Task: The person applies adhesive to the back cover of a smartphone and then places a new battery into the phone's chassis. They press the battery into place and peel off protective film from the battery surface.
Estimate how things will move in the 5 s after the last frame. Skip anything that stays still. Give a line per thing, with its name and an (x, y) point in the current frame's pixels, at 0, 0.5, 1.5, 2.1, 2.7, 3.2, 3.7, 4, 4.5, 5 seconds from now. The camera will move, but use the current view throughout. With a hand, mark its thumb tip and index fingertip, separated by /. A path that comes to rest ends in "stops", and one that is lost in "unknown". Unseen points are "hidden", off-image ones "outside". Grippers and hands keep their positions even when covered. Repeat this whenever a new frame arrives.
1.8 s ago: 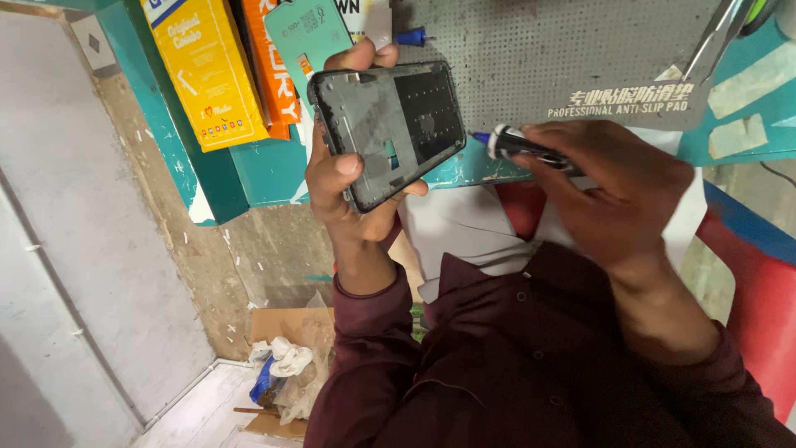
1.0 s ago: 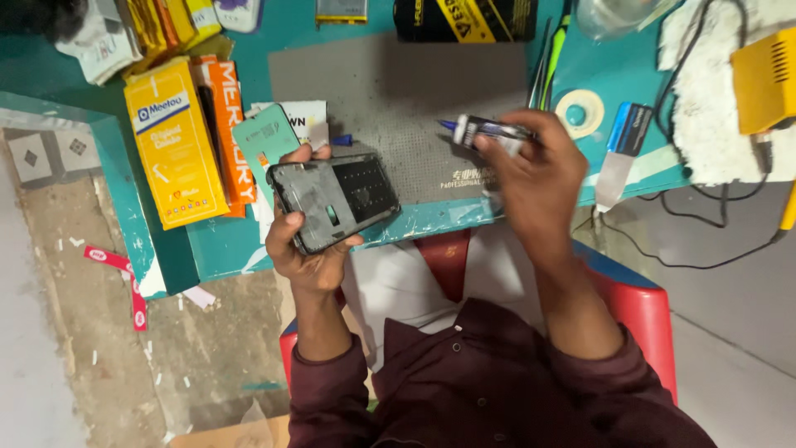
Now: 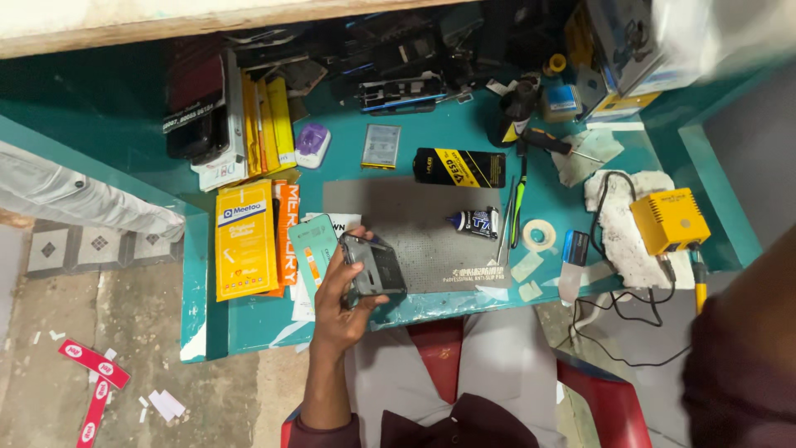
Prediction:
phone chassis frame: (372, 268) (364, 282) (386, 304) (401, 319) (409, 322) (415, 320) (419, 331) (420, 333) (419, 338) (403, 329)
left hand: (390, 300)/(362, 264) (379, 317)/(329, 284) (400, 337)/(300, 305) (324, 335)/(364, 302) (423, 376)/(389, 311) (391, 381)/(362, 323) (413, 427)/(344, 376) (409, 438)/(346, 372) (397, 424)/(382, 345) (352, 390)/(362, 333)
right hand: (562, 116)/(640, 57) (513, 97)/(560, 51) (462, 321)/(438, 298) (470, 324)/(449, 320) (474, 315)/(449, 316) (475, 309)/(449, 310) (476, 311)/(453, 308) (475, 310)/(450, 308) (472, 308)/(449, 308) (461, 317)/(440, 318)

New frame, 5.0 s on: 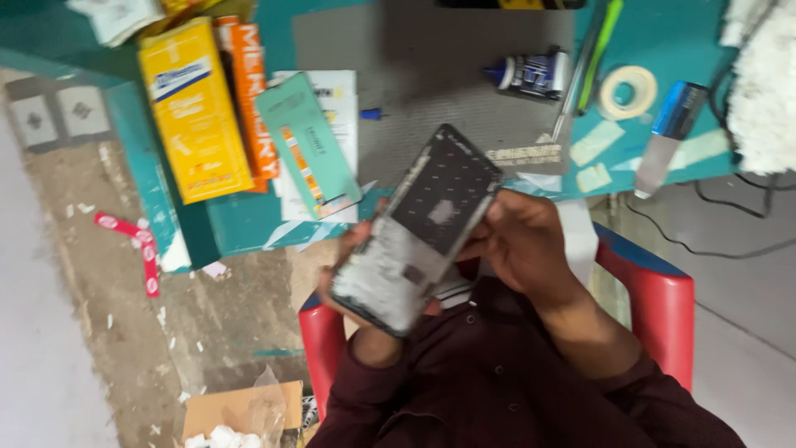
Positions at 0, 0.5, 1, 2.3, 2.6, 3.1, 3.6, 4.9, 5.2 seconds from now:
phone chassis frame: (415, 229) (376, 186) (378, 176) (403, 160) (405, 159) (415, 156) (418, 158) stops
glue tube with blue nozzle: (530, 75) (519, 66) (517, 95) (502, 118) (494, 118) (491, 122) (490, 125) stops
left hand: (354, 306)/(359, 237) (409, 246)/(317, 194) (411, 238)/(327, 162) (428, 226)/(360, 135) (431, 224)/(368, 137) (444, 216)/(388, 130) stops
right hand: (499, 211)/(467, 210) (516, 89)/(558, 58) (555, 85)/(549, 59) (483, 141)/(493, 126) (477, 141)/(484, 125) (474, 142)/(485, 128) stops

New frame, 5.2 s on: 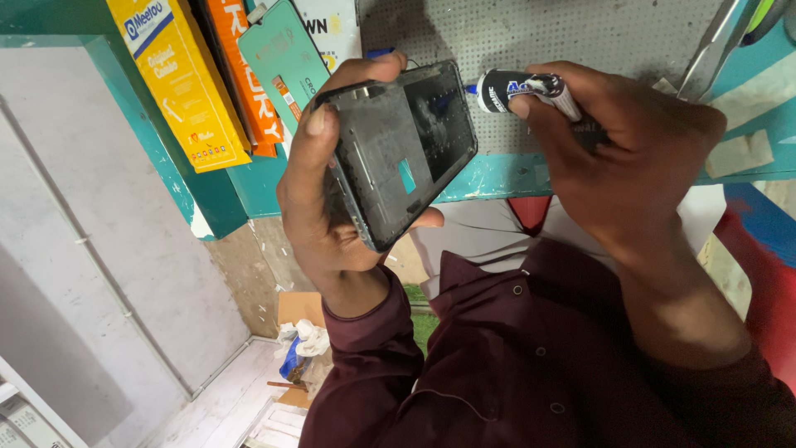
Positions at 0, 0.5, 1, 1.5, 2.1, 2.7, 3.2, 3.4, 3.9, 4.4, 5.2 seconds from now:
phone chassis frame: (400, 151) (400, 151) (396, 155) (360, 161) (372, 254) (465, 225) (530, 211) (550, 233) (469, 284) (401, 302) (301, 205)
glue tube with blue nozzle: (525, 93) (523, 87) (527, 92) outside outside outside stops
left hand: (448, 225)/(330, 126) (449, 224)/(333, 127) (447, 227)/(328, 132) (367, 245)/(235, 143) (340, 363)/(292, 299) (380, 331)/(379, 266) (377, 348)/(366, 263) (377, 287)/(356, 201) (357, 330)/(457, 172) (362, 336)/(402, 225) (258, 224)/(274, 134)
right hand: (520, 94)/(540, 75) (522, 91)/(540, 70) (521, 93)/(536, 70) (778, 38)/(769, 42) outside (587, 217)/(530, 195) (645, 210)/(600, 176) (652, 200)/(600, 183) (525, 201)/(500, 191) (483, 210)/(466, 206) (349, 81)/(360, 60)

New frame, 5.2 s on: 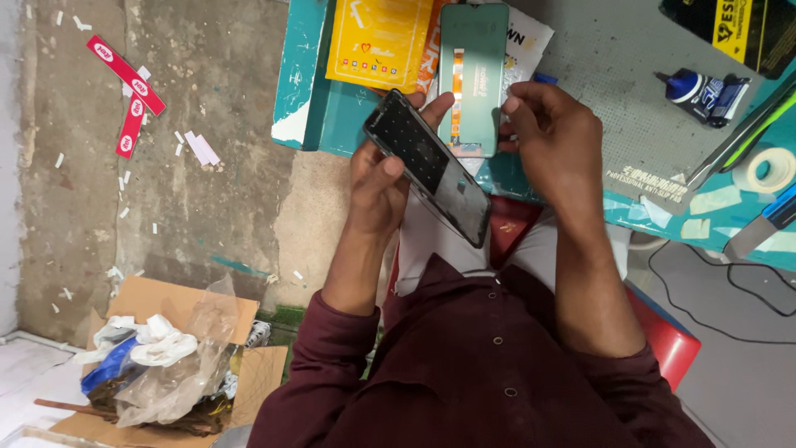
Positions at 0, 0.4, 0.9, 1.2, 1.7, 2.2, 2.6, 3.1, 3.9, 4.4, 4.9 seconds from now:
phone chassis frame: (428, 168) (438, 166) (438, 166) (436, 167) (464, 175) (570, 187) (563, 156) (616, 167) (648, 191) stops
Crown replacement screen panel with green back: (474, 80) (473, 71) (482, 79) (500, 90) (523, 88) (650, 78) outside outside outside outside (775, 233)
left hand: (397, 164)/(417, 98) (412, 159)/(428, 99) (403, 155)/(430, 94) (390, 152)/(429, 93) (421, 167)/(461, 100) (531, 221)/(577, 102) (509, 205)/(552, 78) (568, 217)/(616, 72) (608, 246)/(660, 82) (602, 244)/(656, 80) (623, 251)/(676, 78)
right hand: (511, 102)/(511, 94) (513, 105)/(509, 98) (515, 120)/(516, 106) (532, 113)/(513, 113) (581, 102)/(534, 95) (693, 108)/(621, 77) outside outside (753, 307)/outside (741, 307)/outside (718, 300)/outside

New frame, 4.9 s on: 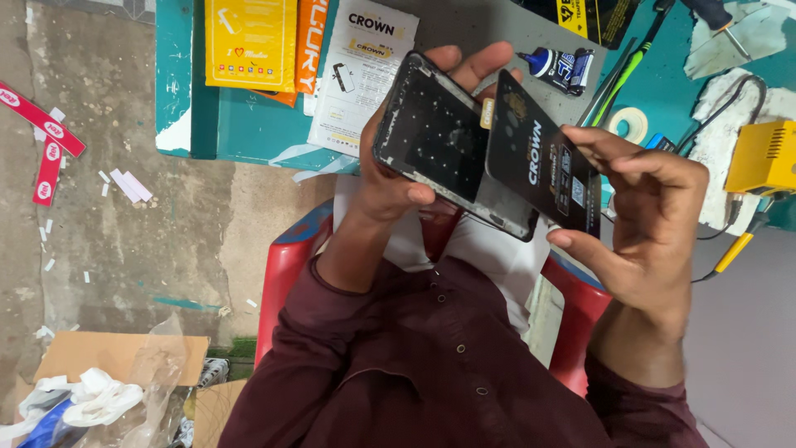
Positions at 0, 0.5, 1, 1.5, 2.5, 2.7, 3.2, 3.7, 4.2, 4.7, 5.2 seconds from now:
phone chassis frame: (450, 146) (427, 131) (431, 133) (429, 130) (458, 150) (459, 150) (464, 153) (463, 167) (467, 170) (469, 139) (525, 153)
Crown replacement screen panel with green back: (544, 159) (507, 150) (497, 146) (493, 142) (483, 142) (482, 142) (478, 147) (478, 161) (479, 165) (472, 135) (526, 149)
left hand: (435, 194)/(453, 50) (446, 195)/(458, 49) (464, 210)/(465, 68) (467, 208)/(462, 74) (457, 198)/(460, 60) (456, 198)/(459, 60) (462, 209)/(465, 70) (465, 230)/(457, 91) (465, 234)/(457, 90) (370, 134)/(454, 9) (366, 67)/outside
right hand: (548, 238)/(617, 169) (514, 229)/(580, 152) (506, 233)/(567, 154) (501, 227)/(562, 146) (491, 232)/(553, 140) (491, 234)/(557, 129) (486, 235)/(513, 163) (488, 247)/(514, 169) (486, 252)/(508, 177) (546, 343)/(588, 182) (615, 267)/(715, 251)

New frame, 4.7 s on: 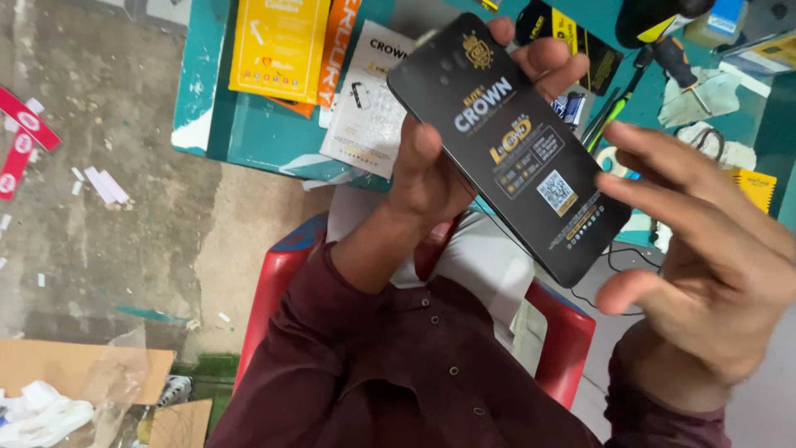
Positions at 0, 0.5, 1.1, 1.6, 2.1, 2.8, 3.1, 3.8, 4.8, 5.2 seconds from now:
phone chassis frame: (507, 152) (562, 160) (570, 170) (588, 170) (572, 165) (582, 167) (581, 169) (577, 193) (495, 312) (477, 317)
Crown replacement screen panel with green back: (510, 149) (563, 157) (571, 167) (592, 166) (577, 161) (584, 165) (583, 166) (584, 192) (497, 313) (479, 318)
left hand: (428, 140)/(499, 52) (435, 83)/(561, 46) (442, 89)/(573, 51) (474, 107)/(567, 49) (490, 155)/(548, 37) (551, 234)/(524, 92) (560, 245)/(517, 103) (560, 297)/(532, 132) (461, 355)/(536, 257) (428, 344)/(523, 268)
right hand: (588, 311)/(617, 180) (634, 255)/(714, 239) (663, 249)/(718, 255) (569, 314)/(659, 311) (604, 285)/(684, 297) (595, 242)/(627, 248) (602, 253)/(617, 255) (553, 279)/(602, 270) (556, 255)/(544, 217) (523, 258)/(510, 241)

